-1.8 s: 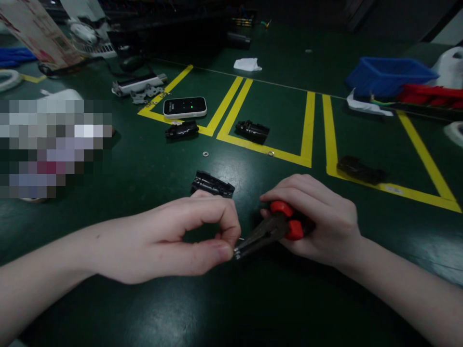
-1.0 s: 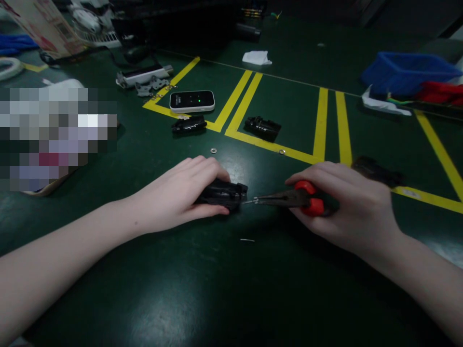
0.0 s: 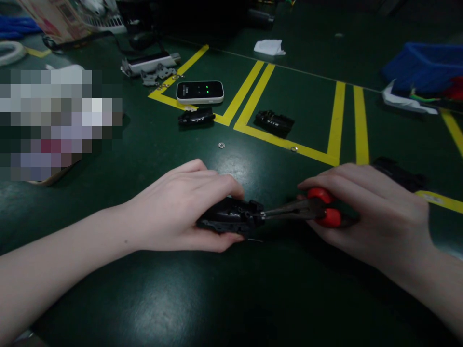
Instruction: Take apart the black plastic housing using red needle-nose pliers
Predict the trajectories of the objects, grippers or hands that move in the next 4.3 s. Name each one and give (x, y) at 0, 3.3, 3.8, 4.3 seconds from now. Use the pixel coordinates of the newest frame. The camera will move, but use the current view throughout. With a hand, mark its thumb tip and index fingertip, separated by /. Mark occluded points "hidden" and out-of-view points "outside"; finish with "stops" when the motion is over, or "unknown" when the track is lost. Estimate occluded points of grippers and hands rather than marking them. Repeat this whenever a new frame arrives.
red needle-nose pliers: (310, 209) (288, 203) (285, 202) (294, 206)
right hand: (305, 200)/(306, 192) (297, 202)/(294, 192) (294, 203)/(290, 185) (301, 206)/(294, 180)

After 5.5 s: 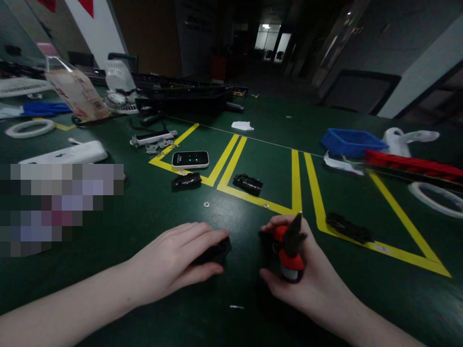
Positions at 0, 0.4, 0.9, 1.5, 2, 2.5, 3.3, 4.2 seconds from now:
red needle-nose pliers: (291, 246) (261, 243) (264, 255) (259, 256) (259, 254) (264, 256) (261, 258) (261, 266)
black plastic housing: (212, 252) (200, 249) (193, 259) (192, 260) (198, 254) (195, 256) (192, 261) (192, 273)
left hand: (218, 266)/(230, 236) (211, 259)/(225, 233) (207, 275)/(216, 246) (208, 273)/(216, 243) (211, 273)/(213, 251) (207, 278)/(211, 255) (209, 285)/(212, 263) (208, 297)/(211, 271)
right hand: (264, 267)/(269, 225) (266, 262)/(266, 219) (272, 269)/(268, 233) (267, 271)/(263, 235) (268, 274)/(265, 237) (274, 272)/(267, 238) (293, 256)/(267, 240) (296, 256)/(272, 244)

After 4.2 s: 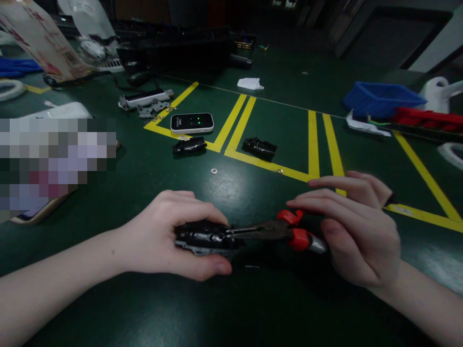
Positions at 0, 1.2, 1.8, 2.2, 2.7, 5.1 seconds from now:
black plastic housing: (207, 238) (210, 230) (208, 230) (206, 228) (209, 225) (225, 227)
left hand: (228, 261)/(228, 236) (228, 251)/(229, 229) (225, 248)/(227, 224) (224, 249)/(226, 221) (231, 255)/(230, 217) (229, 239)/(242, 215)
right hand: (326, 218)/(295, 208) (325, 217)/(296, 207) (287, 241)/(283, 207) (288, 242)/(282, 214) (288, 241)/(285, 213) unknown

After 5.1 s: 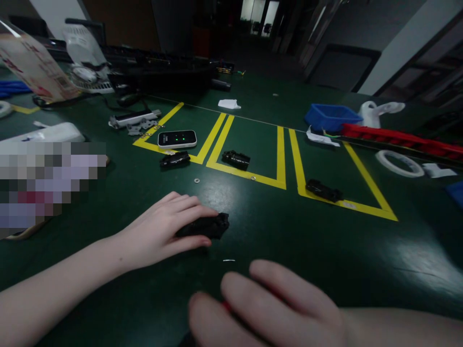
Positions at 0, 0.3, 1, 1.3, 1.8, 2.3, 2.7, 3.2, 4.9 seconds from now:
red needle-nose pliers: hidden (238, 282) (249, 251) (261, 275) (265, 298) (296, 249) (305, 237) (297, 247) (307, 263)
black plastic housing: (205, 227) (205, 225) (205, 220) (205, 220) (205, 220) (210, 228) (229, 226) (223, 237) (224, 242)
left hand: (209, 237)/(220, 216) (206, 229)/(221, 213) (226, 262)/(246, 250) (243, 279)/(268, 282) (218, 226)/(238, 247) (218, 245)/(216, 218) (234, 234)/(231, 225) (241, 245)/(229, 237) (243, 262)/(241, 247)

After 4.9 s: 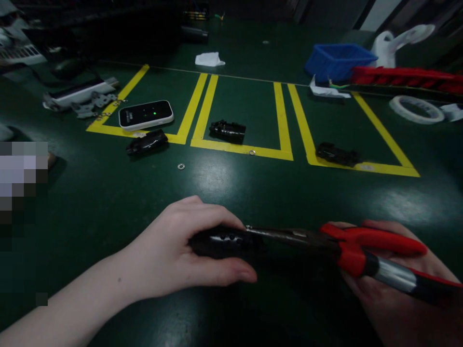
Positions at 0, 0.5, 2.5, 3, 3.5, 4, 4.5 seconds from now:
red needle-nose pliers: (329, 244) (329, 242) hidden hidden hidden (324, 256) (318, 259)
black plastic housing: (226, 242) (226, 239) (239, 230) (231, 241) (234, 206) (275, 243) (272, 240)
left hand: (255, 268)/(249, 244) (252, 266)/(246, 241) (258, 252)/(269, 202) (240, 217)/(252, 190) (241, 212)/(261, 206) (250, 225)/(271, 229) (250, 221)/(251, 248)
right hand: (453, 268)/(376, 234) (437, 257)/(372, 224) unknown

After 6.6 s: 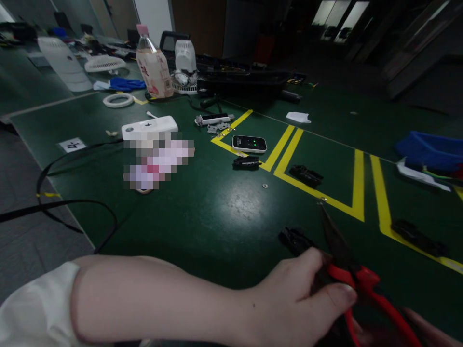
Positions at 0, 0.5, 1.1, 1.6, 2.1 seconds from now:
red needle-nose pliers: (347, 270) (340, 269) (353, 282) (340, 266) (330, 264)
left hand: (355, 288)/(355, 285) (361, 317)/(349, 285) (364, 310)/(361, 289) (374, 311)/(362, 282) (371, 310)/(355, 282)

